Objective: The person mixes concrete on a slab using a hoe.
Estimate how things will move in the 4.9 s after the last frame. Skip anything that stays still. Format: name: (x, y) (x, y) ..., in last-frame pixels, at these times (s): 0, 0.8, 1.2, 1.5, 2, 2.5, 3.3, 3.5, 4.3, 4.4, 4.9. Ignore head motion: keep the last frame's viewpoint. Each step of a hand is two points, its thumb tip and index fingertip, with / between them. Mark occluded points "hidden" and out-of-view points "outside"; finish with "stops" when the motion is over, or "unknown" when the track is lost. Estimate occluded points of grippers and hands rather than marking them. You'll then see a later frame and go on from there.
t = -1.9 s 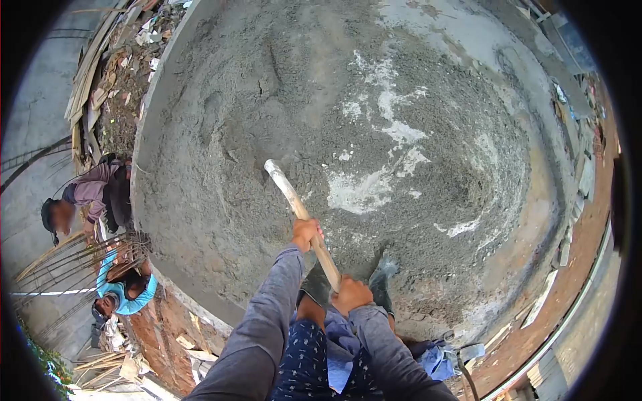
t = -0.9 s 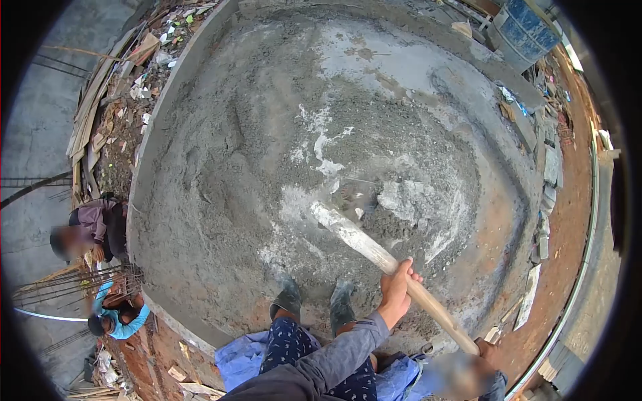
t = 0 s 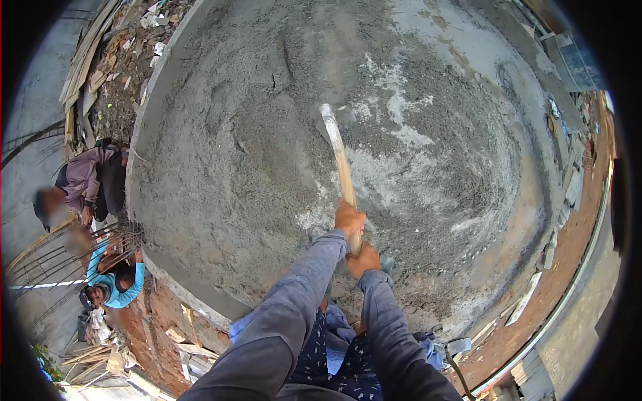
hoe with wooden handle: (343, 170) (410, 241) (517, 277) (455, 247) (240, 129) (274, 123) (306, 113) (311, 95) (382, 231) (387, 236) (500, 287)
left hand: (360, 215)/(346, 206) (415, 234)/(412, 235) (532, 279)/(528, 283) (486, 260)/(481, 264) (279, 137)/(274, 142) (286, 142)/(275, 141) (320, 155)/(309, 150) (311, 123)/(300, 118) (383, 237)/(379, 238) (388, 237)/(383, 239) (499, 280)/(495, 282)
right hand: (349, 254)/(359, 245) (438, 333)/(440, 331) (532, 372)/(535, 361) (469, 352)/(474, 341) (320, 281)/(323, 260) (287, 201)/(290, 193) (311, 214)/(315, 206) (297, 153)/(304, 148) (399, 316)/(403, 309) (407, 316)/(410, 309) (518, 369)/(521, 356)

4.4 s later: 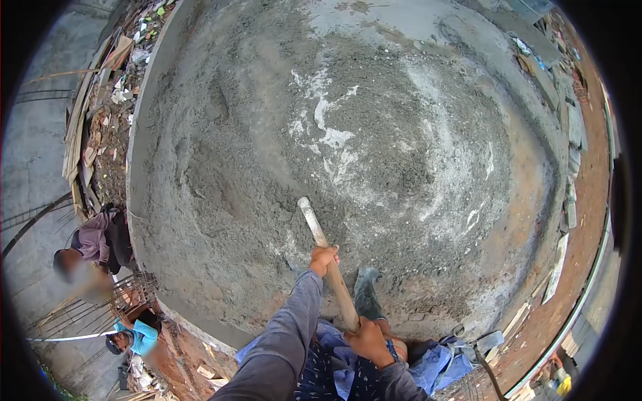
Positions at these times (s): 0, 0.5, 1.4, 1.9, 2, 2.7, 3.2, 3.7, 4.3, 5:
hoe with wooden handle: (324, 249) (449, 294) (209, 190) (264, 247) (288, 262) (387, 302) (334, 307) (238, 345) (186, 334) (234, 302)
left hand: (338, 248)/(335, 251) (457, 281)/(452, 284) (229, 208)/(225, 208) (290, 273)/(281, 270) (315, 287)/(305, 284) (378, 262)/(376, 271) (363, 300)/(362, 309) (248, 335)/(250, 341) (193, 325)/(196, 327) (255, 296)/(260, 297)
right hand: (346, 334)/(357, 326) (512, 396)/(518, 376) (234, 268)/(241, 260) (288, 322)/(297, 312) (313, 339)/(323, 329) outside/(477, 387) (474, 380)/(477, 369) (329, 390)/(324, 374) (235, 347)/(231, 335) (269, 323)/(269, 313)

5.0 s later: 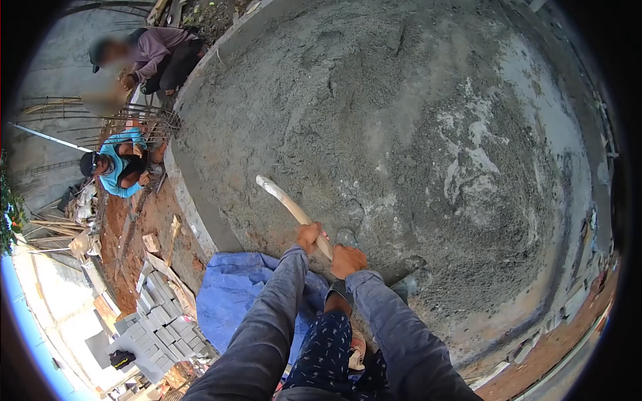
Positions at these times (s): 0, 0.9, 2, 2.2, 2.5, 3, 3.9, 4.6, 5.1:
hoe with wooden handle: (299, 214) (478, 309) (436, 237) (441, 246) (490, 291) (518, 326) (357, 239) (423, 262) (484, 314)
left hand: (320, 222)/(322, 225) (496, 313)/(490, 318) (441, 283)/(431, 274) (449, 281)/(445, 281) (486, 273)/(482, 274) (539, 336)/(534, 337) (369, 253)/(358, 244) (432, 295)/(430, 295) (485, 290)/(479, 295)
right hand: (336, 262)/(339, 251) outside/(497, 400) (427, 317)/(435, 310) (436, 318)/(443, 312) (499, 378)/(500, 368) outside/(513, 399) (342, 358)/(347, 349) (409, 333)/(414, 330) outside/(489, 397)

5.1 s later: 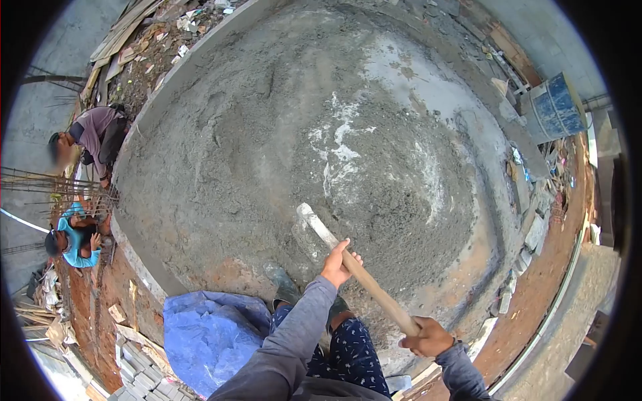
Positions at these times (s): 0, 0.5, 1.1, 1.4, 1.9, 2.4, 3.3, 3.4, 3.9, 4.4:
hoe with wooden handle: (349, 261) (351, 267) (201, 270) (209, 262) (284, 271) (347, 282) (286, 281) (261, 279) (282, 289) (351, 291)
left hand: (353, 245)/(353, 252) (375, 267)/(375, 272) (225, 276)/(225, 277) (244, 276)/(247, 278) (316, 287)/(316, 289) (374, 282)/(372, 282) (304, 280)/(304, 284) (284, 284)/(284, 287) (312, 299)/(313, 302) (379, 296)/(376, 294)
right hand: (401, 347)/(406, 336) (445, 338)/(444, 333) (243, 306)/(242, 294) (246, 295)/(247, 283) (324, 314)/(325, 300) (384, 310)/(387, 304) (352, 344)/(353, 328) (312, 329)/(314, 315) (325, 326)/(325, 315) (387, 328)/(390, 322)

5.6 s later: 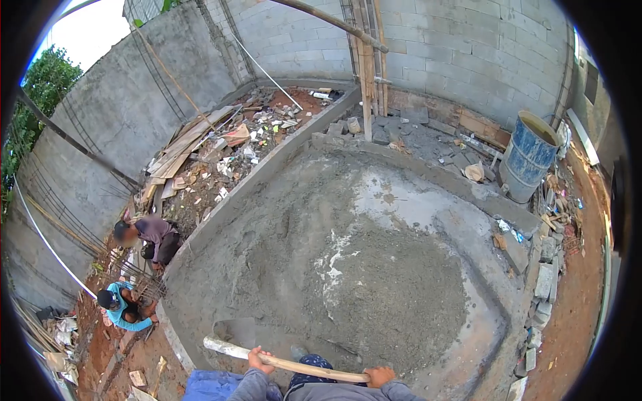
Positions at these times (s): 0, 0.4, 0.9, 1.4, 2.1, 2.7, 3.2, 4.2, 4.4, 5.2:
hoe with wooden handle: (276, 362) (225, 355) (207, 333) (217, 256) (239, 183) (248, 166) (279, 152) (302, 154) stops
left hand: (258, 347)/(259, 352) (220, 354)/(222, 356) (205, 336)/(207, 337) (208, 270)/(212, 272) (233, 200)/(237, 203) (242, 183)/(245, 185) (285, 172)/(288, 173) (318, 170)/(318, 170) stops
right hand: (369, 382)/(366, 374) (279, 322)/(275, 317) (247, 297)/(243, 292) (257, 222)/(254, 220) (268, 147)/(267, 147) (269, 128)/(268, 130) (269, 123)/(267, 127) (260, 141)/(260, 147) stops

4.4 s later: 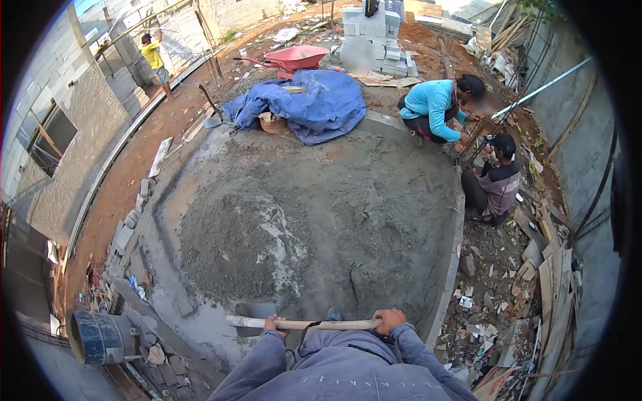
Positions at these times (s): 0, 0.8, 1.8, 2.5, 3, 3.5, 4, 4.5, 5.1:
hoe with wooden handle: (293, 324) (296, 326) (318, 297) (350, 236) (352, 278) (288, 263) (238, 234) (295, 243) (323, 250)
small orange-brown lump: hidden hidden hidden hidden hidden (295, 245) (273, 220) stops
left hand: (273, 315)/(276, 316) (275, 317)/(277, 320) (300, 281)/(299, 285) (365, 248)/(362, 249) (361, 288)/(360, 290) (291, 259)/(289, 263) (245, 224)/(242, 227) (300, 244)/(301, 245) (267, 233)/(266, 235)
right hand: (379, 327)/(376, 319) (379, 327)/(377, 318) (391, 343)/(387, 327) (376, 295)/(379, 287) (340, 305)/(347, 307) (320, 303)/(325, 297) (291, 279)/(292, 271) (316, 303)/(321, 298) (319, 276)/(323, 276)

